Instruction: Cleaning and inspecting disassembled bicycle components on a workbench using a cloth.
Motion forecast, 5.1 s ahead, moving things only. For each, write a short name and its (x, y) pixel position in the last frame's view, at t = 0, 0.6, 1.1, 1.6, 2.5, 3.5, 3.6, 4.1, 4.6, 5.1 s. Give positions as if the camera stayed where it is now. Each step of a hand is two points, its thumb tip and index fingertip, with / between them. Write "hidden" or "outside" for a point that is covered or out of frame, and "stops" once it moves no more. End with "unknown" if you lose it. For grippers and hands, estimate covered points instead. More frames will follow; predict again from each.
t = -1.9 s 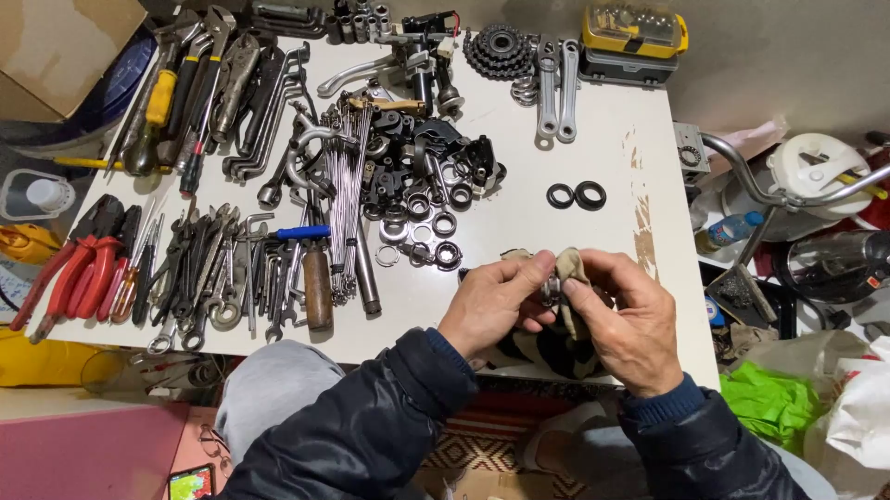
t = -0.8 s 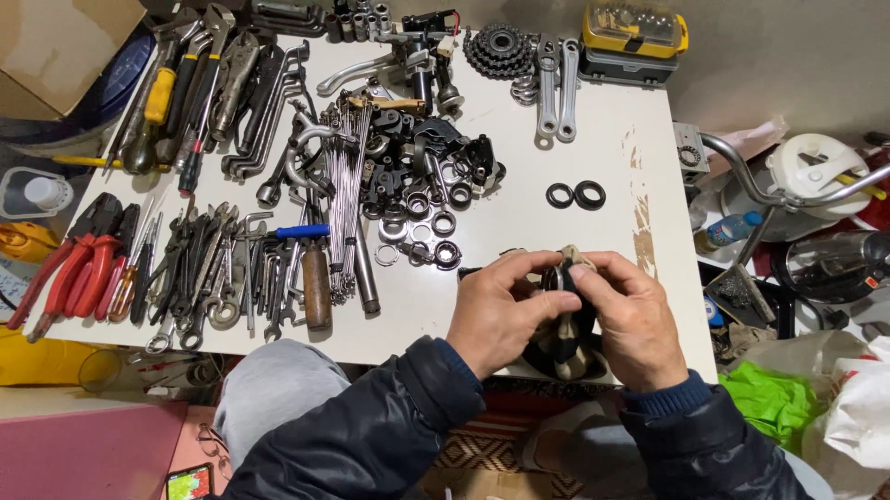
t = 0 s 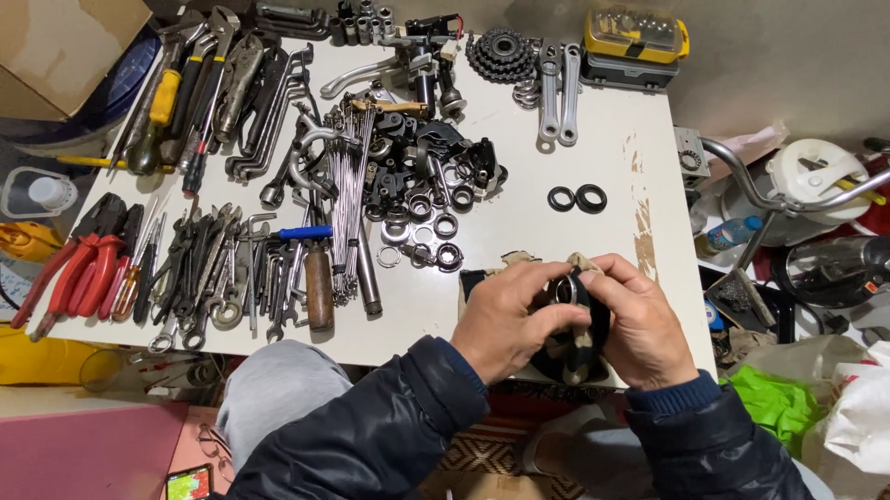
black and beige striped cloth: (573, 333) (578, 331) (635, 271) (581, 292) (575, 274) stops
shiny silver bearing cup: (563, 292) (574, 288) (532, 256) (528, 255) hidden hidden hidden hidden hidden hidden
left hand: (587, 315)/(571, 263) (585, 313)/(567, 266) (529, 260)/(528, 235) (522, 255)/(512, 233) (494, 100)/(489, 107) (530, 107)/(507, 82) (531, 101)/(507, 82) (533, 103)/(510, 91) (496, 96)/(497, 91) (509, 90)/(497, 86)
right hand: (583, 272)/(578, 271) (583, 272)/(583, 274) (731, 200)/(743, 188) (541, 317)/(544, 272) (541, 288)/(553, 257) (544, 278)/(553, 253) stops

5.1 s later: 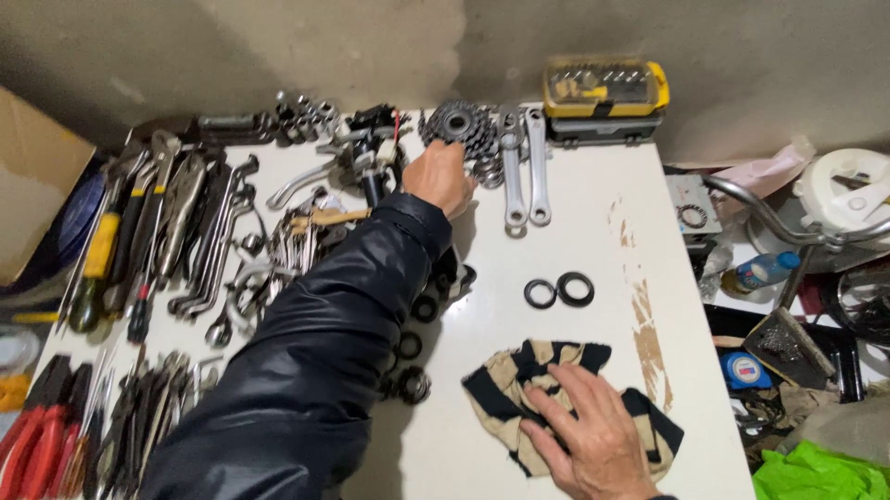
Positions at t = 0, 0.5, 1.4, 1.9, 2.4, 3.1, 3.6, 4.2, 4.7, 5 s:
left hand: (467, 175)/(452, 175) (428, 312)/(431, 297) (352, 376)/(344, 353) (358, 368)/(353, 355) (386, 346)/(378, 335) (385, 333)/(385, 334) (388, 341)/(392, 342) (374, 321)/(380, 333) stops

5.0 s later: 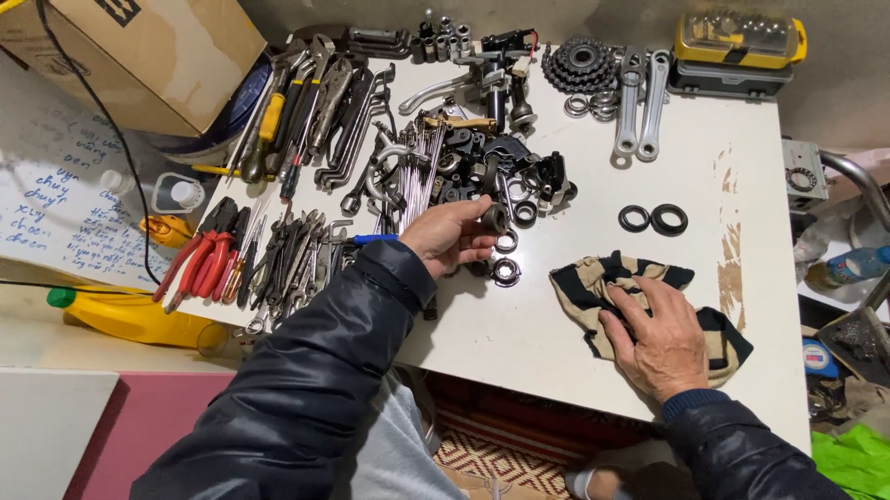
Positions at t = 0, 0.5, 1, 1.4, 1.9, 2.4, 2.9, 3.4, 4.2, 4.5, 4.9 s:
black and beige striped cloth: (640, 311) (635, 304) (549, 279) (567, 282) (557, 274) (562, 303) (560, 284) (571, 272) (587, 293) (585, 261) (569, 276)
dark tarnished bearing cup: (495, 218) (501, 219) hidden hidden hidden hidden hidden hidden (577, 260) (564, 232) hidden
left hand: (490, 196)/(492, 214) (496, 193)/(500, 219) (548, 234)/(554, 239) (559, 267)/(571, 263) (550, 224)/(550, 253) (564, 239)/(556, 250) (556, 241)/(554, 247) (542, 217)/(546, 237) (582, 270)/(571, 235) (563, 235)/(556, 221) (564, 237)/(554, 228)
right hand: (603, 313)/(611, 291) (633, 271)/(635, 261) (554, 278)/(561, 229) (572, 263)/(573, 241) (549, 271)/(561, 214) (561, 257)/(563, 223) (552, 259)/(556, 239) (585, 231)/(578, 218) (595, 231)/(587, 224) (590, 229)/(586, 196) (572, 254)/(571, 233)

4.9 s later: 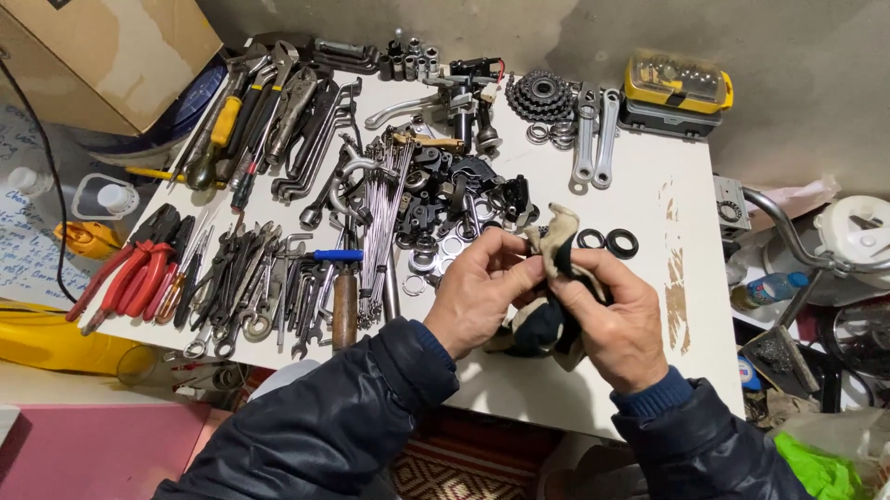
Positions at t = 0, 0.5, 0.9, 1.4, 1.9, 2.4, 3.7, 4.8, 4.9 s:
black and beige striped cloth: (548, 299) (541, 306) (540, 318) (559, 312) (567, 311) (576, 334) (559, 337) (572, 322) (571, 318)
dark tarnished bearing cup: hidden hidden hidden (548, 265) (551, 271) (561, 290) (556, 271) (546, 274) (545, 277)
left hand: (542, 260)/(531, 250) (536, 243)/(537, 264) (553, 270)/(537, 268) (558, 281)/(536, 249) (563, 292)/(548, 251) (564, 308)/(558, 265) (554, 295)/(552, 250) (534, 252)/(555, 272) (537, 253)/(558, 276)
right hand: (550, 276)/(550, 255) (551, 275)/(546, 255) (558, 264)/(552, 267) (573, 261)/(553, 240) (563, 268)/(563, 256) (567, 270)/(569, 270) (571, 258)/(558, 264) (558, 274)/(570, 258) (559, 271)/(571, 253)

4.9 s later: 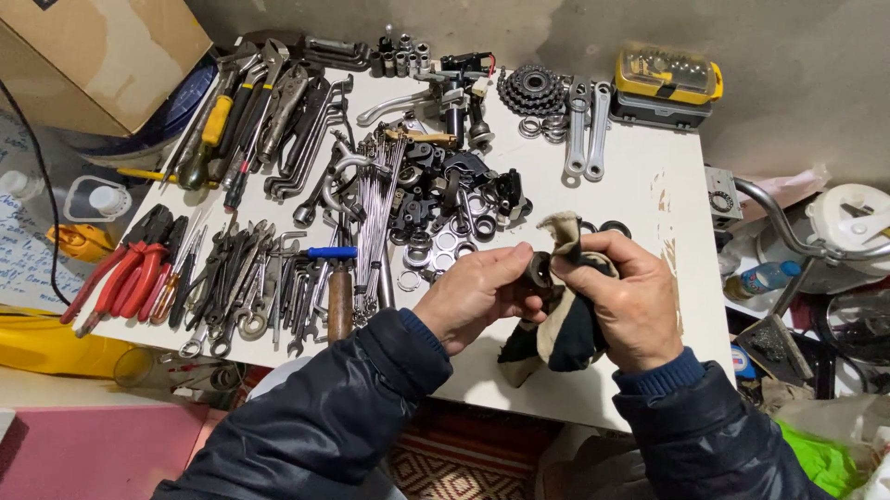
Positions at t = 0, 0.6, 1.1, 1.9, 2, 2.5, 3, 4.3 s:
black and beige striped cloth: (565, 308) (545, 331) (535, 331) (586, 255) (600, 248) (583, 251) (569, 264) (588, 279)
dark tarnished bearing cup: (538, 269) (535, 270) (530, 264) (542, 271) (536, 265) (541, 271) (528, 273) (513, 261)
left hand: (530, 245)/(552, 268) (527, 239)/(545, 268) (524, 235)/(539, 272) (535, 241)/(543, 273) (526, 232)/(540, 265) (532, 237)/(546, 272) (535, 241)/(536, 260) (515, 233)/(516, 252)
right hand: (552, 262)/(564, 245) (569, 286)/(567, 277) (537, 347)/(532, 306) (561, 235)/(569, 227) (590, 235)/(599, 218) (572, 241)/(578, 230) (585, 244)/(561, 243) (632, 269)/(626, 241)

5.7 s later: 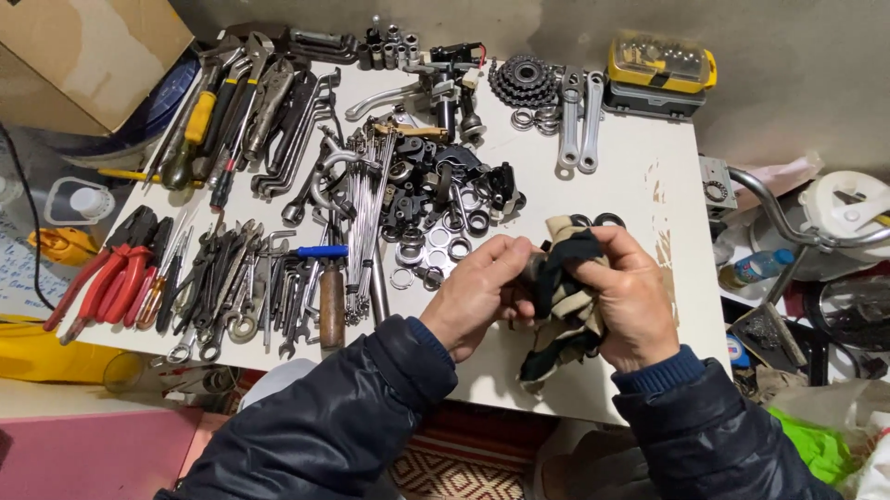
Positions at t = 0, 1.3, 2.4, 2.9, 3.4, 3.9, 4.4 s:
black and beige striped cloth: (565, 294) (532, 308) (551, 304) (557, 285) (552, 303) (564, 294) (561, 296)
dark tarnished bearing cup: (533, 267) (521, 252) (535, 260) (537, 264) (539, 269) (540, 273) hidden
left hand: (528, 240)/(537, 261) (507, 229)/(525, 235) (524, 240)/(538, 259) (529, 248)/(544, 264) (534, 249)/(548, 262) (536, 253)/(550, 252) (545, 262)/(548, 252)
right hand: (560, 265)/(571, 237) (532, 303)/(524, 285) (556, 278)/(552, 254) (561, 281)/(561, 256) (560, 274)/(562, 259) (585, 253)/(589, 244) (565, 260)/(569, 249)

